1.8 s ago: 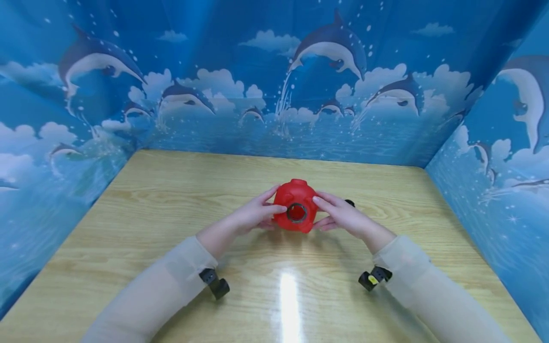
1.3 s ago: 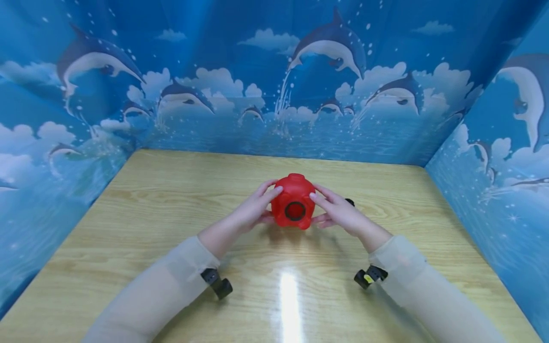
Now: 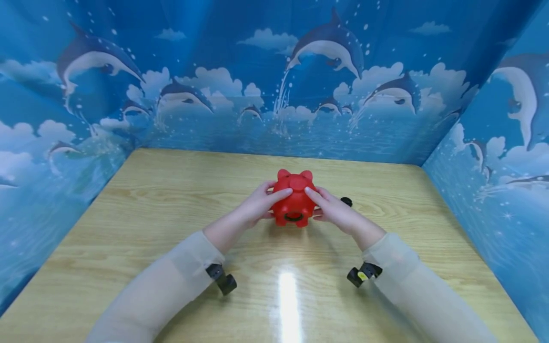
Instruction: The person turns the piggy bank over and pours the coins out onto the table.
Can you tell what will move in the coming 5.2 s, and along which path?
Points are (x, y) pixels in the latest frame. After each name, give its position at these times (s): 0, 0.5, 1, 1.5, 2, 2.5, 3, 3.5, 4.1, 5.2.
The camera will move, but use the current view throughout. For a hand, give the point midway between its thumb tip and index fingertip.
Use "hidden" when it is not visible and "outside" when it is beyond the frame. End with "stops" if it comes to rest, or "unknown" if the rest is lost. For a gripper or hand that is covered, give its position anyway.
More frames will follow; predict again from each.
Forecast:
red piggy bank: (294, 198) (293, 198) (294, 194) (295, 185) (294, 192) (293, 192) (292, 192) (293, 190) (294, 190) (294, 182)
left hand: (285, 187) (287, 188) (287, 186) (286, 181) (288, 182) (286, 182) (283, 182) (285, 179) (285, 182) (286, 175)
right hand: (307, 189) (301, 192) (302, 191) (303, 183) (301, 186) (301, 186) (298, 188) (301, 183) (303, 184) (302, 177)

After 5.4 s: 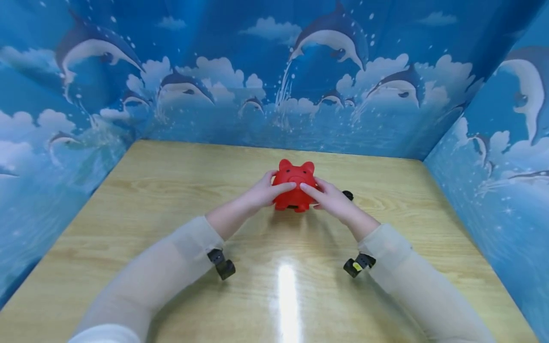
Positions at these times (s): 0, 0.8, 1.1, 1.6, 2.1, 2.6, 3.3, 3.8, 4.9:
red piggy bank: (294, 186) (295, 177) (295, 187) (296, 170) (292, 186) (294, 183) (295, 172) (292, 191) (293, 177)
left hand: (286, 178) (285, 169) (285, 180) (286, 163) (287, 171) (285, 176) (286, 164) (284, 181) (286, 169)
right hand: (303, 180) (302, 170) (302, 183) (304, 166) (301, 176) (302, 179) (304, 169) (301, 183) (302, 171)

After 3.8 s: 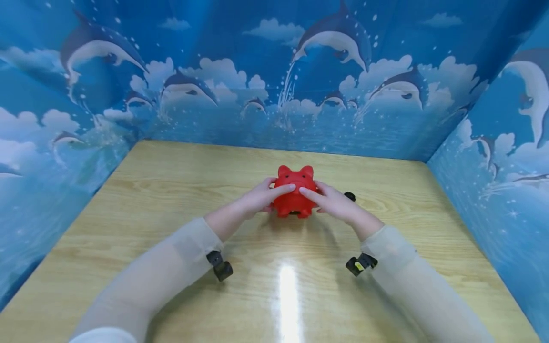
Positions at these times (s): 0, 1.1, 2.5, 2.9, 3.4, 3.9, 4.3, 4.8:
red piggy bank: (294, 191) (295, 178) (297, 186) (297, 182) (294, 194) (293, 187) (295, 178) (295, 178)
silver coin: hidden hidden hidden (291, 210) (259, 304) stops
left hand: (286, 182) (288, 170) (292, 177) (289, 175) (289, 186) (288, 177) (287, 171) (287, 172)
right hand: (303, 184) (304, 172) (304, 180) (305, 177) (301, 186) (300, 178) (304, 172) (302, 173)

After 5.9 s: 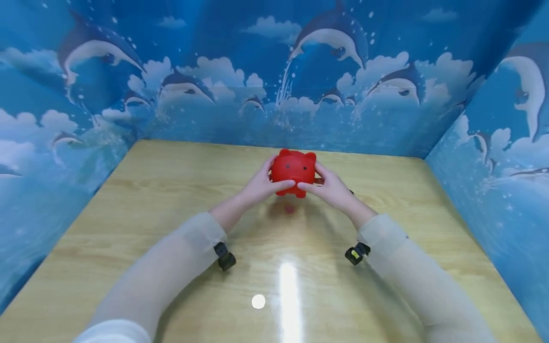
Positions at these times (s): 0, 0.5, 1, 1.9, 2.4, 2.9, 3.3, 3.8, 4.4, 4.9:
red piggy bank: (293, 172) (292, 176) (294, 170) (295, 165) (292, 171) (292, 164) (294, 148) (293, 175) (295, 170) (294, 164)
left hand: (285, 166) (285, 169) (289, 162) (289, 157) (288, 161) (286, 158) (287, 148) (288, 159) stops
right hand: (299, 169) (298, 172) (301, 164) (300, 160) (296, 164) (300, 159) (302, 150) (300, 163) (302, 159) (303, 158)

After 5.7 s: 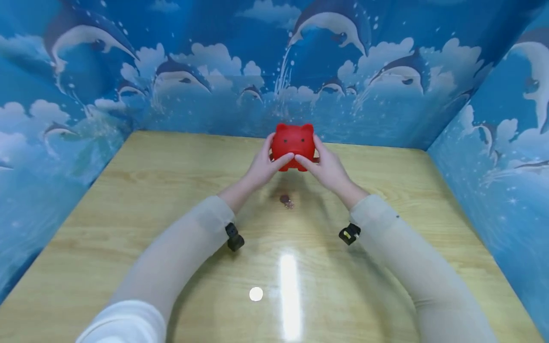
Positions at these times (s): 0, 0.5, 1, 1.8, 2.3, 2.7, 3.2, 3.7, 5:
red piggy bank: (293, 147) (292, 166) (293, 155) (292, 162) (295, 140) (294, 159) (294, 144) (293, 153) (293, 155)
left hand: (285, 141) (287, 152) (285, 148) (286, 157) (287, 145) (286, 152) stops
right hand: (302, 142) (300, 153) (303, 150) (301, 158) (307, 146) (301, 154) stops

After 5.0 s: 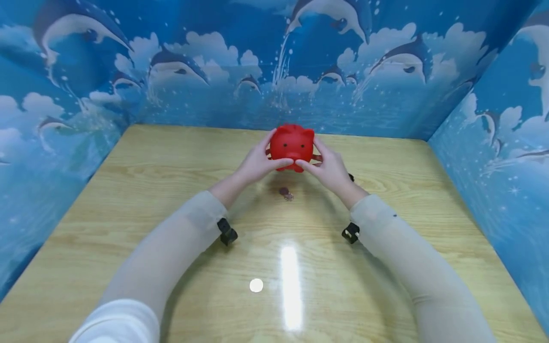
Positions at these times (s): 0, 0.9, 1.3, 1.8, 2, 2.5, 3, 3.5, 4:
red piggy bank: (292, 148) (294, 132) (291, 142) (287, 159) (293, 133) (292, 134) (293, 130) (294, 125) (288, 149)
silver coin: hidden hidden hidden (269, 140) (281, 185) stops

